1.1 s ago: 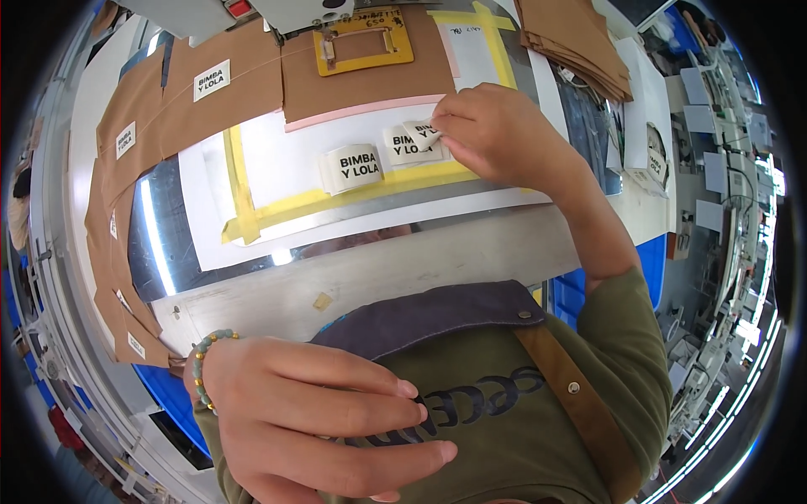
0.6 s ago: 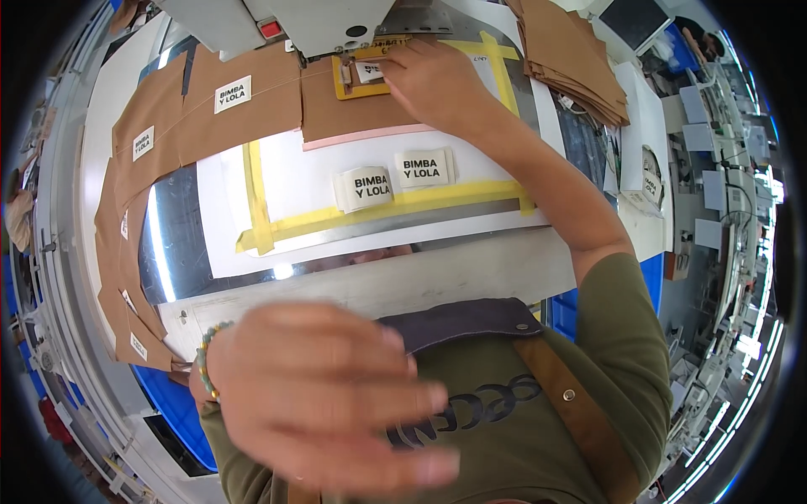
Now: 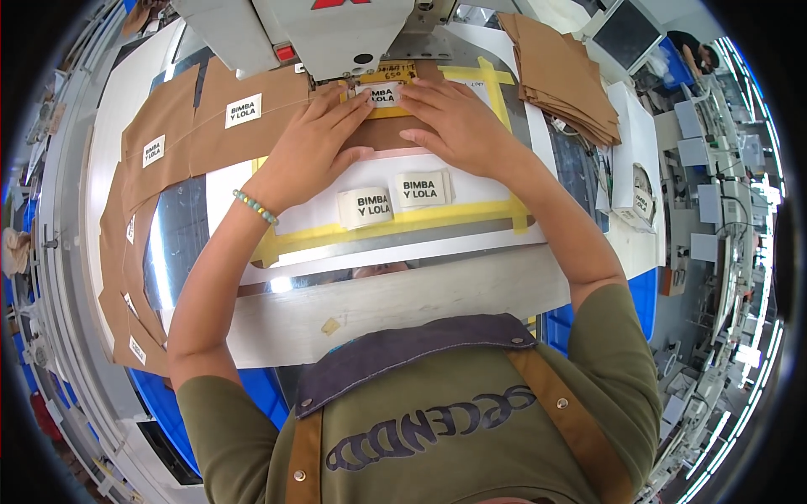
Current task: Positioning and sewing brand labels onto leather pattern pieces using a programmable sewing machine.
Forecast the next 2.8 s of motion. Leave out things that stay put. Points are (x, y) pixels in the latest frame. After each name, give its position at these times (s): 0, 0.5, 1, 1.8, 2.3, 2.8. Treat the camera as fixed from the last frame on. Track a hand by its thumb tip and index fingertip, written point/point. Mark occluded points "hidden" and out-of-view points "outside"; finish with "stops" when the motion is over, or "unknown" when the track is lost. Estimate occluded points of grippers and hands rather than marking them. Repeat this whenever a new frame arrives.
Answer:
white BIMBA Y LOLA label: (381, 96) (375, 86) (379, 84) (329, 81) (299, 81) (299, 81)
left hand: (360, 149)/(371, 103) (340, 151)/(348, 106) (474, 494)/(551, 470) outside unknown
right hand: (405, 135)/(407, 105) (385, 127)/(371, 109) (386, 125)/(371, 110) (382, 110)/(373, 86) (437, 118)/(424, 90) (502, 119)/(496, 103)

